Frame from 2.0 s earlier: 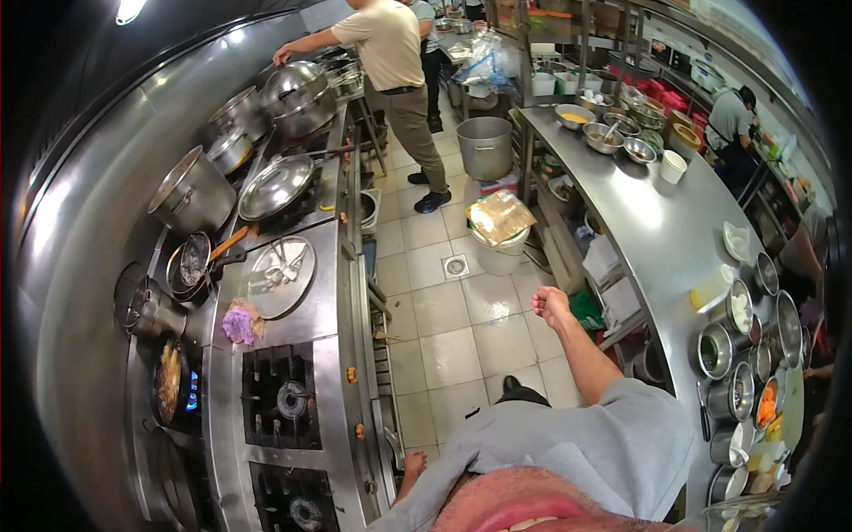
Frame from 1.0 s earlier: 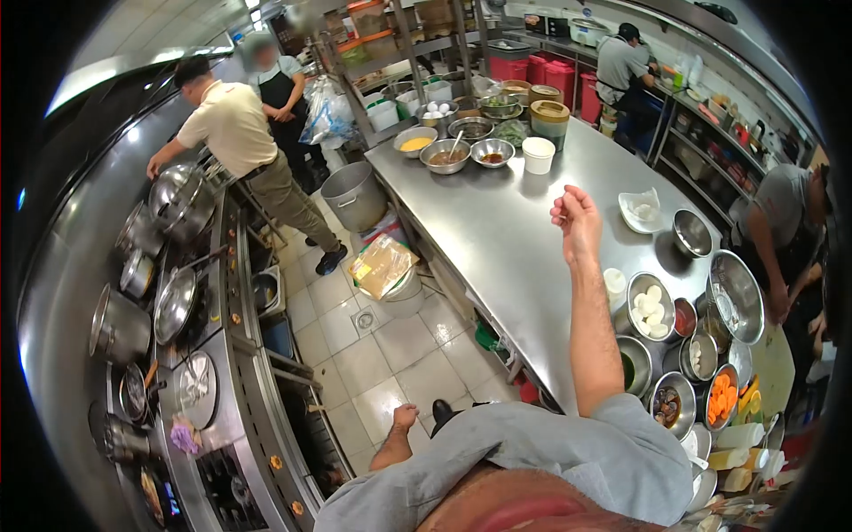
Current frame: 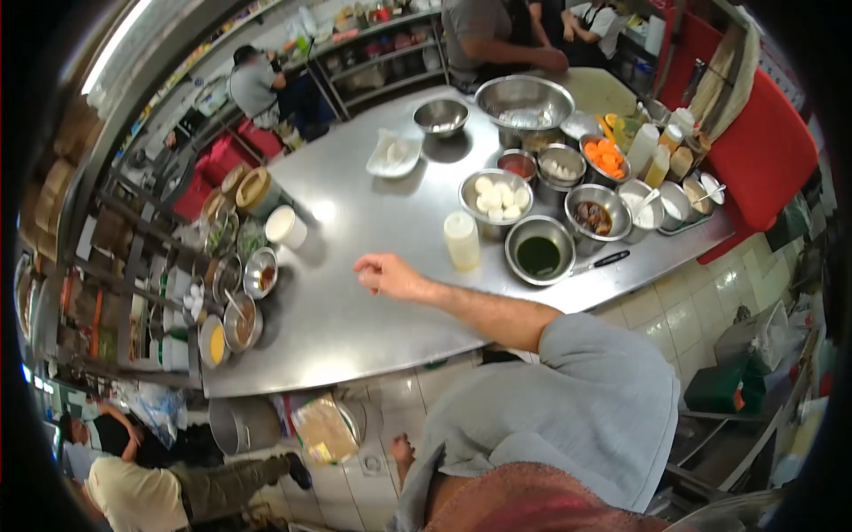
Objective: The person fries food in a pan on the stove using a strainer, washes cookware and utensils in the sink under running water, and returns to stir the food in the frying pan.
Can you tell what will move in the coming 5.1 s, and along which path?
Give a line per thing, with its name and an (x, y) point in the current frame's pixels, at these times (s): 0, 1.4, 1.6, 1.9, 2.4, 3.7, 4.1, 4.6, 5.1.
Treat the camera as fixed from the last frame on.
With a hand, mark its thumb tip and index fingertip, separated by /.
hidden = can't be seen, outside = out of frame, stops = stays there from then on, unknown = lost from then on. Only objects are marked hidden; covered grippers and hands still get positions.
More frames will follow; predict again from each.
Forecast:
left hand: (408, 431)/(408, 431) (425, 428)/(425, 429) (421, 434)/(421, 435) (427, 447)/(425, 447) (419, 445)/(418, 444) (432, 481)/(436, 482) (486, 477)/(487, 478) (535, 502)/(533, 503) outside
right hand: (362, 274)/(357, 268) outside outside outside outside outside outside outside (401, 474)/(386, 470)

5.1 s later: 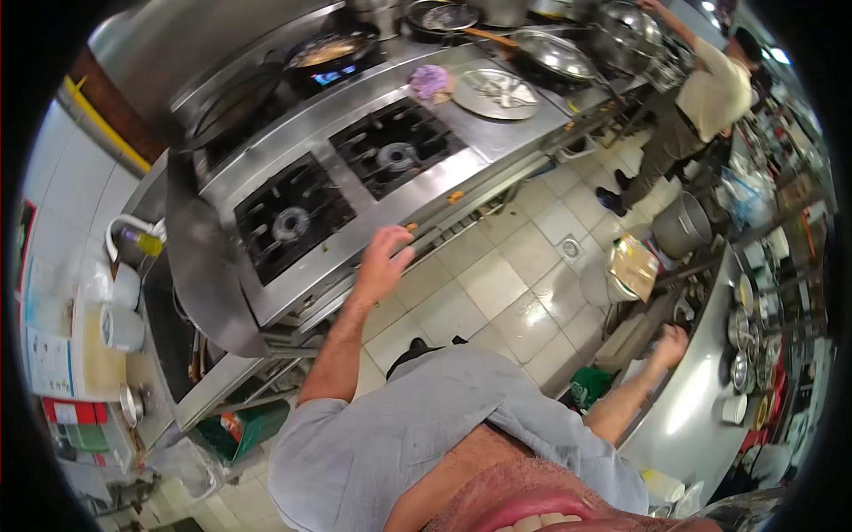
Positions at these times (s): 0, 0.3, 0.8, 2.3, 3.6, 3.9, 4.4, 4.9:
long-handled wire mesh strainer: (450, 17) (450, 17) (450, 17) (134, 342) (172, 460) (184, 511) (154, 269) (419, 103)
left hand: (409, 249)/(408, 237) (209, 242)/(198, 236) (246, 359)/(240, 362) (387, 495)/(389, 494) (353, 511)/(355, 511) (339, 506)/(340, 504) (330, 454)/(331, 452) (397, 345)/(394, 342)
right hand: (669, 325)/(678, 322) (491, 192)/(493, 184) (451, 49)/(449, 56) (224, 382)/(224, 388) (211, 450)/(203, 447) (234, 484)/(218, 478) (324, 386)/(320, 378) (520, 248)/(514, 231)

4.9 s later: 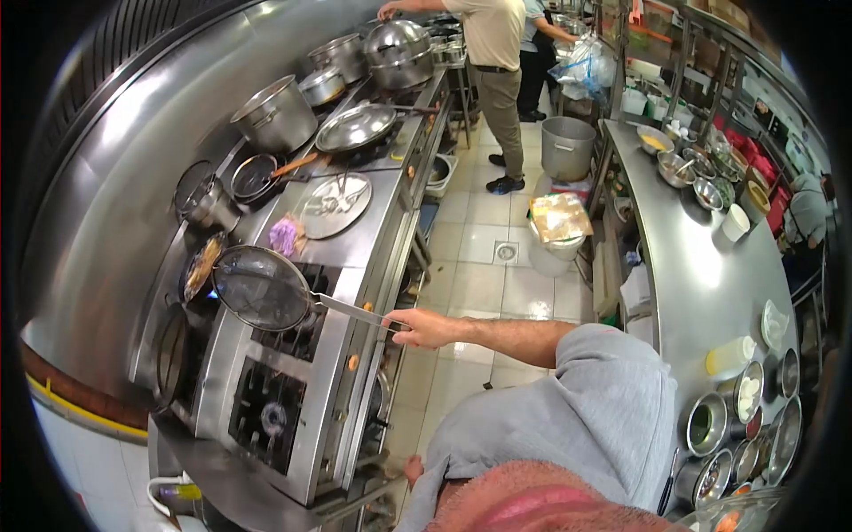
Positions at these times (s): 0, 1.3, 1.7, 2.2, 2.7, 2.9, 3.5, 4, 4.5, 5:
long-handled wire mesh strainer: (262, 287) (193, 230) (187, 242) (182, 236) (193, 238) (192, 246) (175, 258) (178, 263) (192, 228) (191, 246)
left hand: (418, 448)/(415, 448) (428, 429)/(430, 429) (398, 433)/(397, 436) (413, 430)/(413, 430) (414, 435)/(416, 436) (405, 432)/(412, 431) (410, 434)/(406, 437) (409, 433)/(407, 436) (413, 435)/(416, 436) (412, 435)/(414, 436)
right hand: (397, 335)/(387, 324) (232, 231)/(231, 232) (226, 243)/(225, 244) (230, 230)/(222, 228) (224, 240)/(227, 240) (220, 248)/(222, 247) (224, 245)/(221, 245) (233, 253)/(228, 254) (233, 226)/(231, 227) (221, 247)/(222, 248)

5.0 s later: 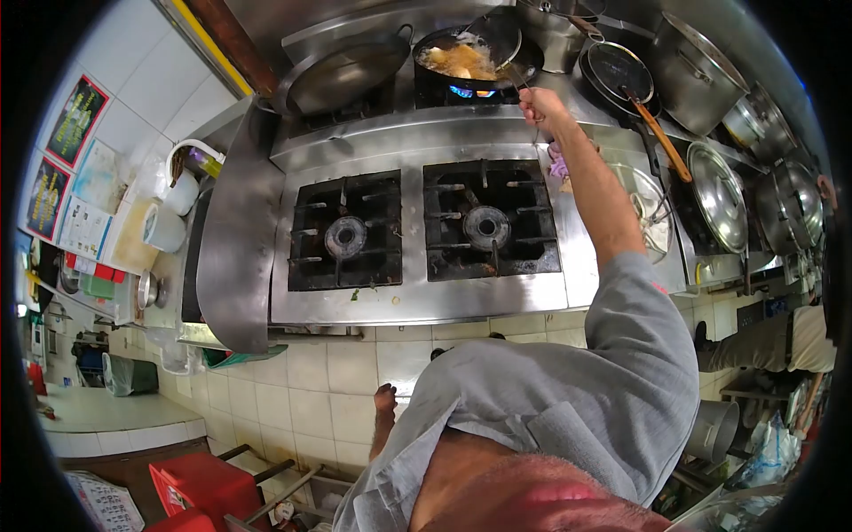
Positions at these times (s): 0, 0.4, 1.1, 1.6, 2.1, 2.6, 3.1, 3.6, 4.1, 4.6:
long-handled wire mesh strainer: (494, 41) (468, 29) (509, 34) (478, 29) (460, 37) (519, 27) (493, 39) (476, 22) (515, 18) (504, 33)
right hand: (521, 89)/(520, 91) (531, 105)/(526, 97) (534, 88)/(531, 91) (518, 94)/(515, 93) (539, 121)/(531, 112) (560, 94)/(558, 87) (523, 92)/(521, 92) (537, 102)/(533, 93) (577, 110)/(573, 99) (527, 91)/(525, 90)

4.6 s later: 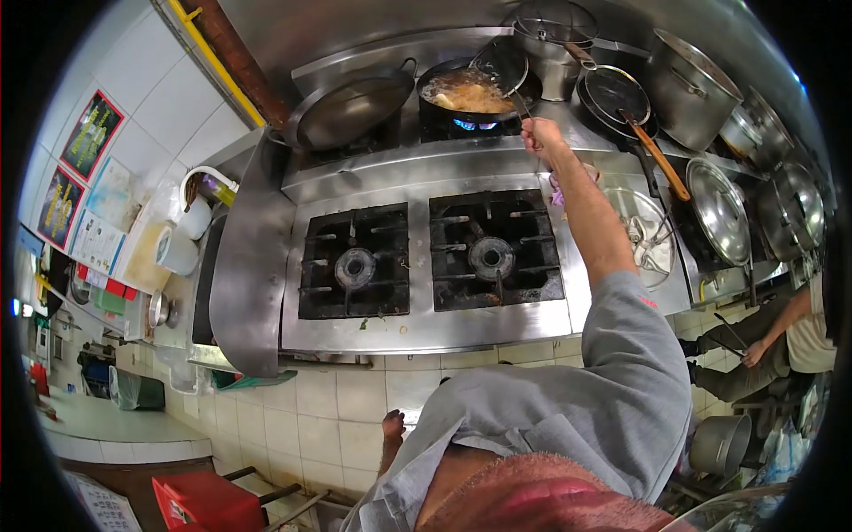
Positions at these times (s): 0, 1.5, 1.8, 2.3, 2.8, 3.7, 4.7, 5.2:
long-handled wire mesh strainer: (501, 66) (486, 66) (462, 58) (517, 56) (498, 69) (500, 57) (616, 100) (616, 100)
left hand: (403, 412)/(402, 405) (403, 414)/(402, 407) (402, 409)/(401, 403) (401, 417)/(400, 412) (404, 407)/(404, 403) (416, 405)/(412, 398) (409, 428)/(404, 423) (340, 471)/(339, 467)
right hand: (525, 123)/(524, 122) (517, 125)/(514, 122) (519, 131)/(514, 124) (562, 132)/(560, 128) (520, 123)/(519, 122) (547, 139)/(542, 136) (611, 153)/(611, 151) (365, 209)/(373, 191)

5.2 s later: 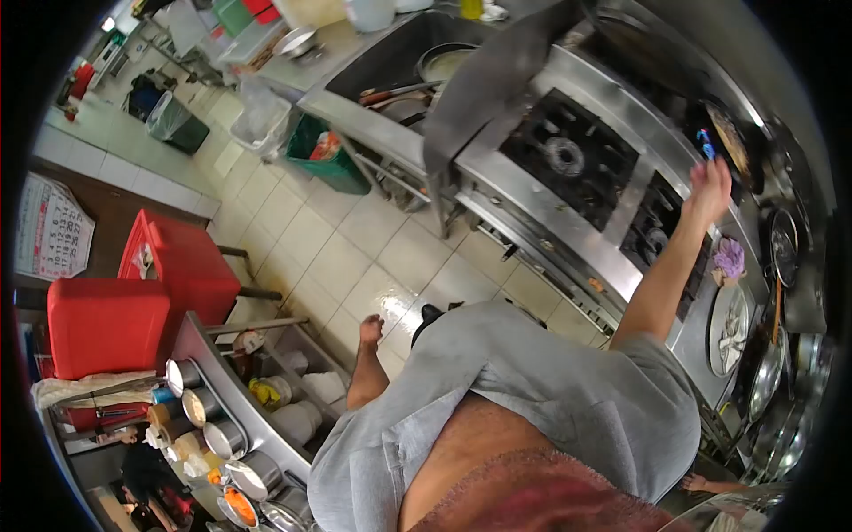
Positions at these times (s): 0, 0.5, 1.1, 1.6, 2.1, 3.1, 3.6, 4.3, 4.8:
steel bowl with white contents: (297, 43) (297, 43) (297, 43) (293, 49) (227, 163) outside hidden hidden hidden

